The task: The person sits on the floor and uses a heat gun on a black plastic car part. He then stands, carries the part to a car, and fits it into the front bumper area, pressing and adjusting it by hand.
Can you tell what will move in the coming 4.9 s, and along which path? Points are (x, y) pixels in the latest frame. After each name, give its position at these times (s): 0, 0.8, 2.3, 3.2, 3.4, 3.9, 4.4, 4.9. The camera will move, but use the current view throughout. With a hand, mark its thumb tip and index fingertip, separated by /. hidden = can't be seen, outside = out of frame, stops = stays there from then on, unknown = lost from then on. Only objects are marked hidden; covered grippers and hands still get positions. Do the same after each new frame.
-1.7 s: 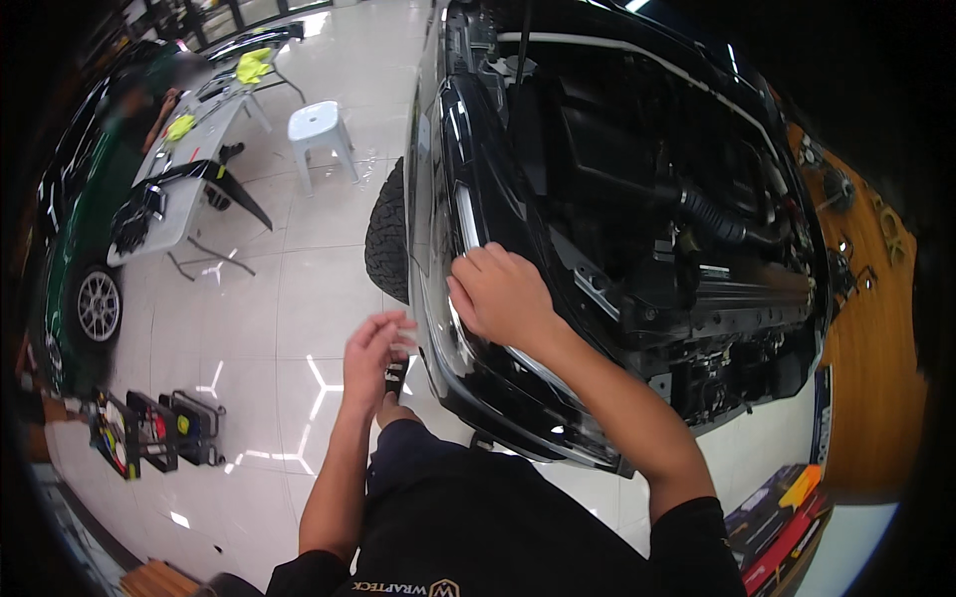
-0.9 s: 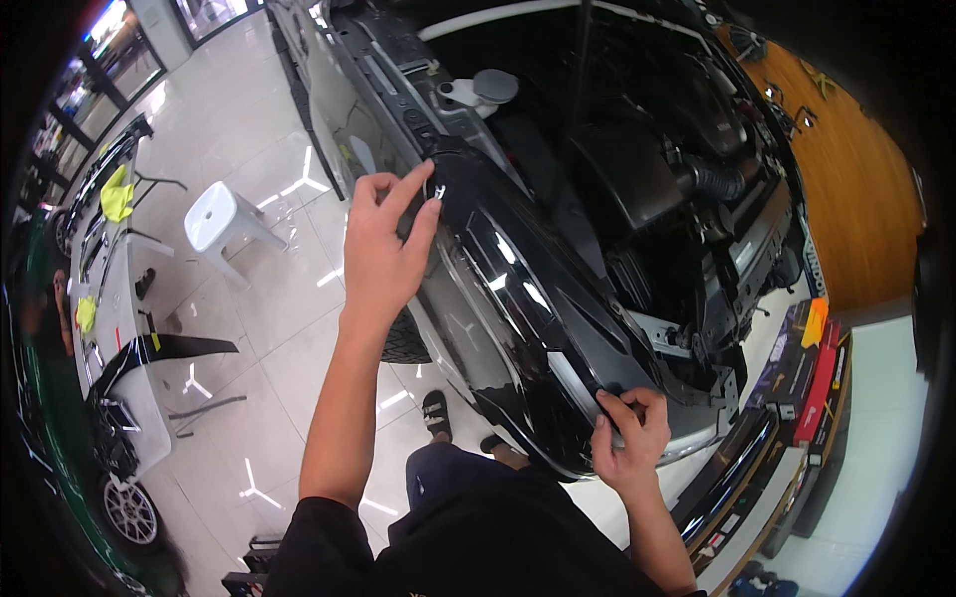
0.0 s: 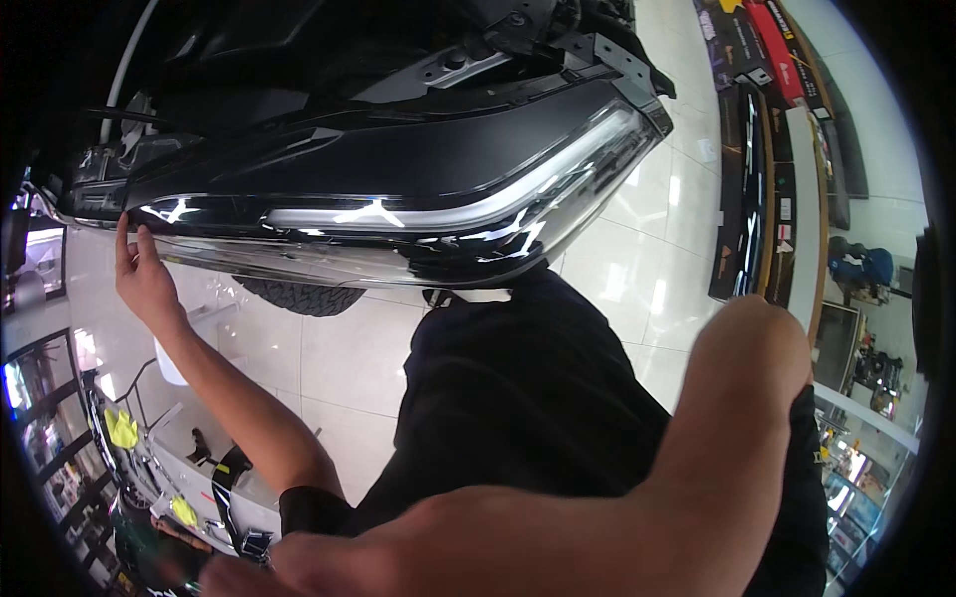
clear headlight protection film: (391, 236) (391, 236) (416, 229) (407, 203) (386, 207) (383, 220) (411, 229) (456, 215)
left hand: (144, 230)/(125, 216) (600, 194)/(571, 126) (538, 213)/(450, 248) (601, 222)/(557, 203) (585, 232)/(535, 213) (577, 244)/(555, 195) (547, 276)/(510, 243) (340, 294)/(306, 284)
right hand: outside (663, 224)/(658, 220) (654, 196)/(642, 141) (619, 194)/(594, 175) (600, 222)/(566, 188) (609, 224)/(582, 177) (577, 267)/(571, 184) (572, 268)/(591, 183)

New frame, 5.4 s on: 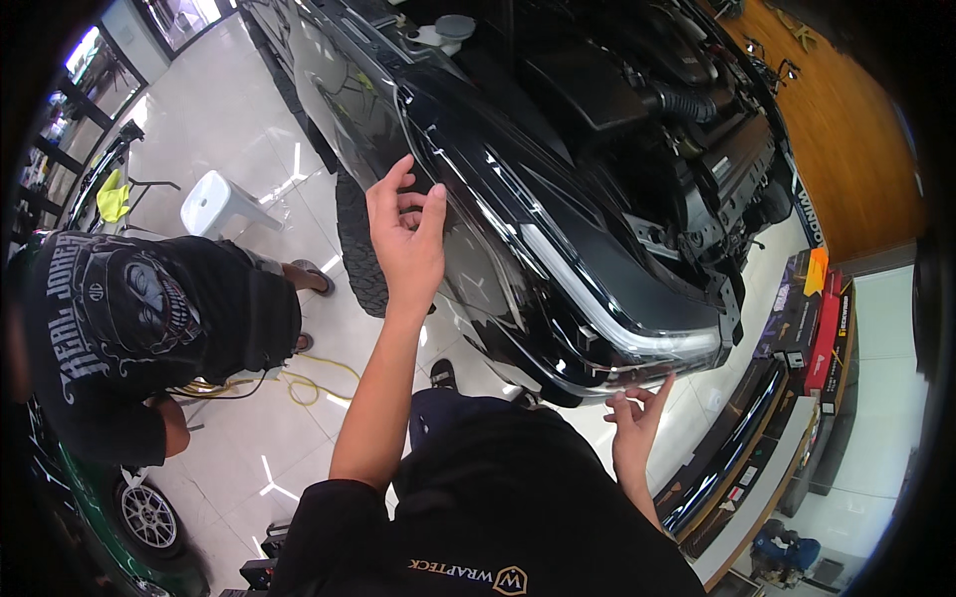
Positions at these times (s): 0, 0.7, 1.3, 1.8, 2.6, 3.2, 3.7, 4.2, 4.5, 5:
clear headlight protection film: (541, 310) (536, 282) (538, 274) (536, 276) (539, 277) (535, 276) stops
left hand: (443, 188)/(411, 156) (428, 122)/(410, 91) (421, 111)/(408, 87) (421, 110)/(405, 87) (415, 96)/(404, 86) (409, 89)/(401, 86) (404, 88)/(399, 86) (399, 90)/(399, 88) stops

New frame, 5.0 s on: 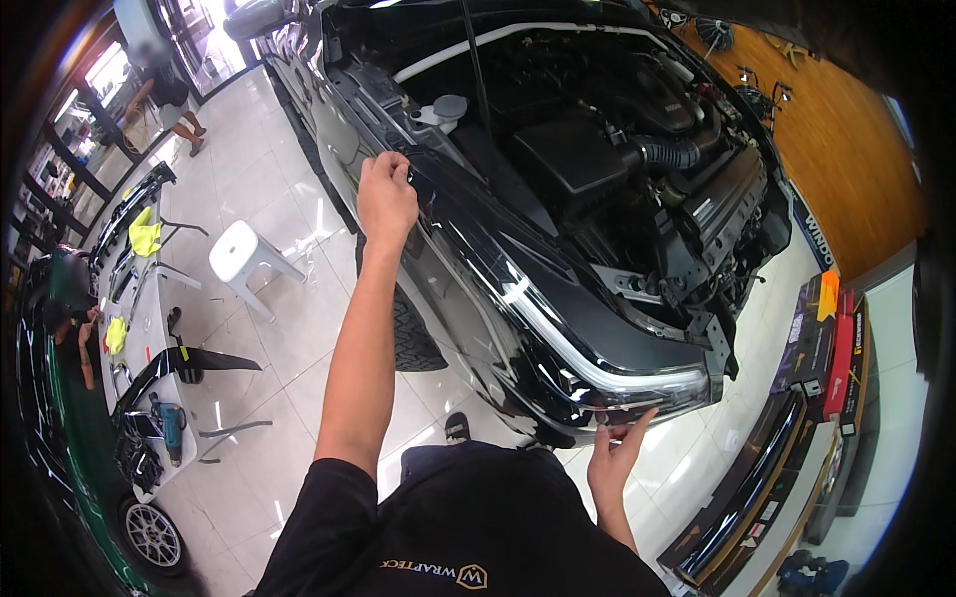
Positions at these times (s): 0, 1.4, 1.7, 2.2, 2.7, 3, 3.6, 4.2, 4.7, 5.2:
clear headlight protection film: (520, 328) (491, 297) (467, 268) stops
left hand: (401, 165)/(402, 163) (407, 174)/(407, 167) (413, 178)/(412, 171) (414, 184)/(418, 170) (417, 183)/(417, 172) (421, 176)/(415, 171) (419, 174)/(416, 167) (409, 178)/(412, 169) stops
right hand: (602, 430)/(655, 408) (523, 316)/(520, 297) (468, 301)/(481, 254) (448, 307)/(464, 256) (442, 308)/(455, 270) (439, 313)/(452, 279) stops

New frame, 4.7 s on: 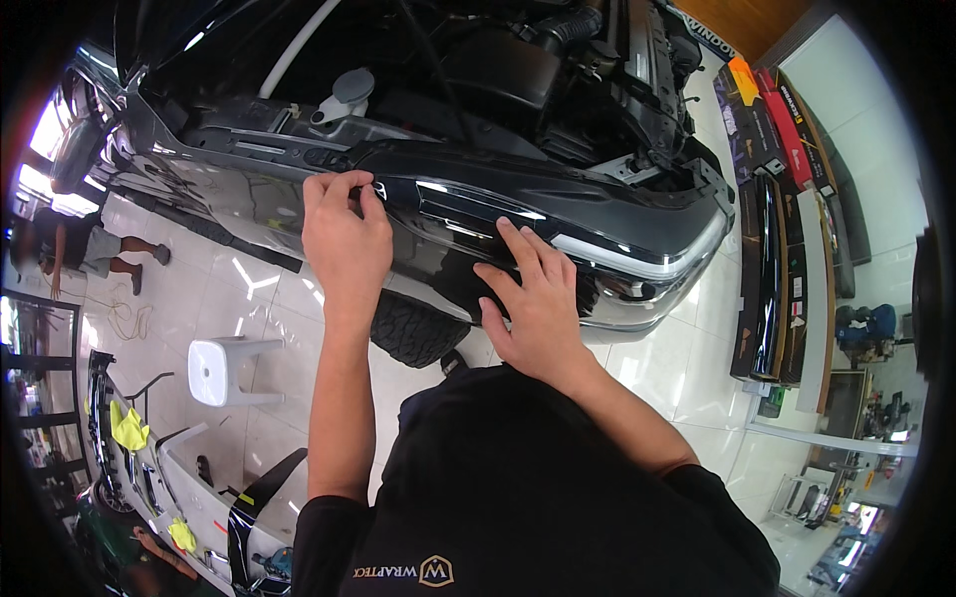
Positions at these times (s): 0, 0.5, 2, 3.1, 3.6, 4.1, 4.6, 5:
clear headlight protection film: (497, 251) (497, 251) (500, 256) (517, 258) stops
left hand: (368, 189)/(364, 177) (367, 190)/(362, 178) (364, 167)/(353, 176) (362, 193)/(352, 195) (344, 180)/(334, 173) (345, 189)/(333, 183) (349, 187)/(341, 176) (354, 185)/(346, 182)
right hand: (491, 303)/(482, 270) (491, 303)/(483, 270) (494, 305)/(485, 273) (512, 322)/(499, 288) (515, 318)/(497, 285) stops

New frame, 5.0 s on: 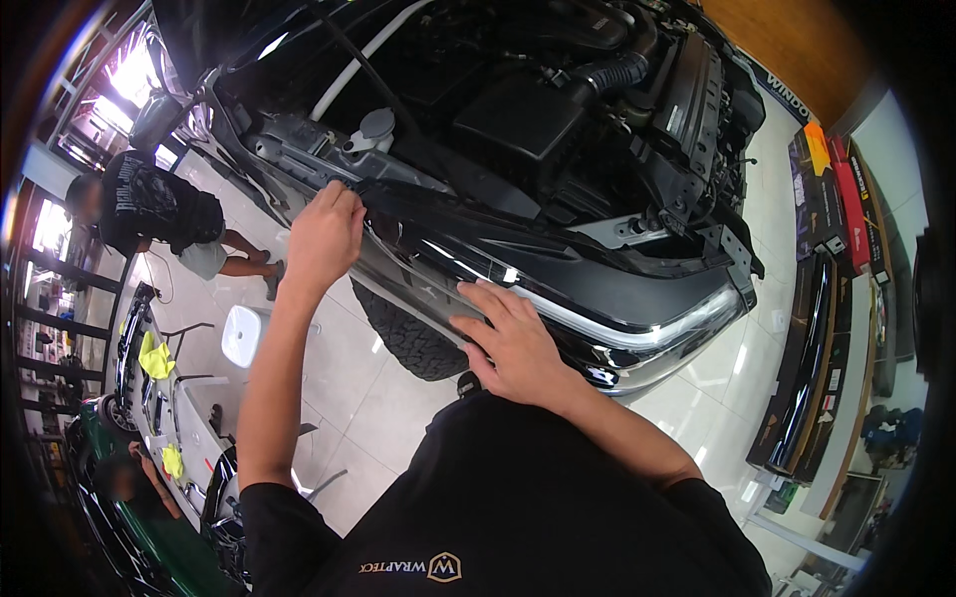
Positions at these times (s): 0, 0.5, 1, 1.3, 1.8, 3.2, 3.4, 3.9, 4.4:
clear headlight protection film: (485, 296) (481, 300) (477, 297) (474, 297) (474, 294) (457, 284) (454, 272) (447, 273) (446, 272)
left hand: (360, 212)/(354, 208) (363, 233)/(360, 226) (369, 218)/(360, 206) (369, 211)/(363, 208) (364, 212)/(364, 211) (373, 240)/(361, 242) (374, 246)/(361, 245) stops
right hand: (471, 351)/(458, 322) (474, 345)/(461, 318) (473, 345)/(460, 318) (472, 342)/(461, 316) (472, 330)/(461, 302) (481, 337)/(466, 308) stops

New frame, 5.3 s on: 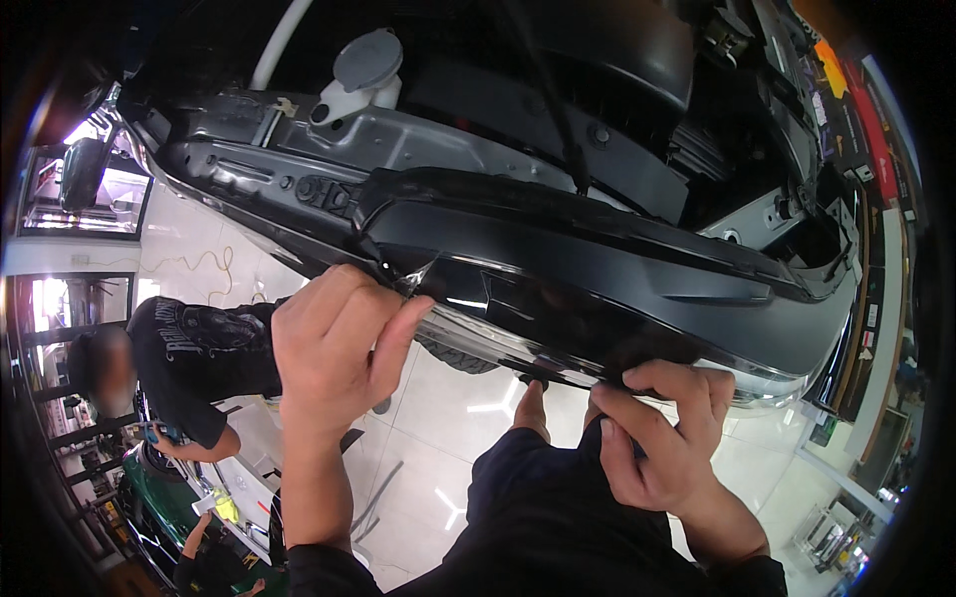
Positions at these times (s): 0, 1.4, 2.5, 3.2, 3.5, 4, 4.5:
clear headlight protection film: (583, 336) (528, 322) (528, 315) (588, 351) (596, 346) (577, 335) (587, 340)
left hand: (420, 300)/(392, 313) (439, 310)/(400, 295) (472, 327)/(458, 335) (448, 322)/(446, 329) (421, 321)/(422, 325) (406, 311)/(405, 315) (407, 315)/(409, 315)
right hand: (619, 425)/(604, 391) (487, 303)/(456, 300) (489, 352)/(454, 343) (652, 394)/(627, 394) (655, 382)/(641, 378) (656, 367)/(641, 359) (657, 361)/(639, 354)

